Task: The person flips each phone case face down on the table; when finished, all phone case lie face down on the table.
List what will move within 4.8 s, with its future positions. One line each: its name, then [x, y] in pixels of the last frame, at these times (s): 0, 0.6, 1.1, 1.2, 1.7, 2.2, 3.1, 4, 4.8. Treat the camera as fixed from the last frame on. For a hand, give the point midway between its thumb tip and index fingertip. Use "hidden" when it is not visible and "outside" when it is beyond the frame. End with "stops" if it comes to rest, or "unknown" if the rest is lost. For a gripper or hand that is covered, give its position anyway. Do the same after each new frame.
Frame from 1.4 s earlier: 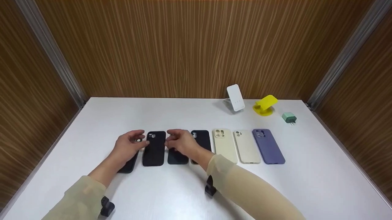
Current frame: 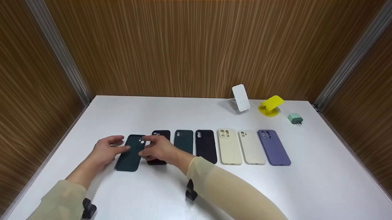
dark green phone case: [130, 153] [131, 151] [133, 147] [132, 146] [137, 149] [146, 149] [146, 144] [142, 142] [136, 143]
left hand: [131, 140] [131, 137] [133, 131] [133, 130] [141, 131] [148, 136] [147, 137] [141, 131] [136, 132]
right hand: [144, 145] [143, 145] [145, 143] [146, 141] [148, 137] [152, 135] [154, 132] [156, 135] [150, 141]

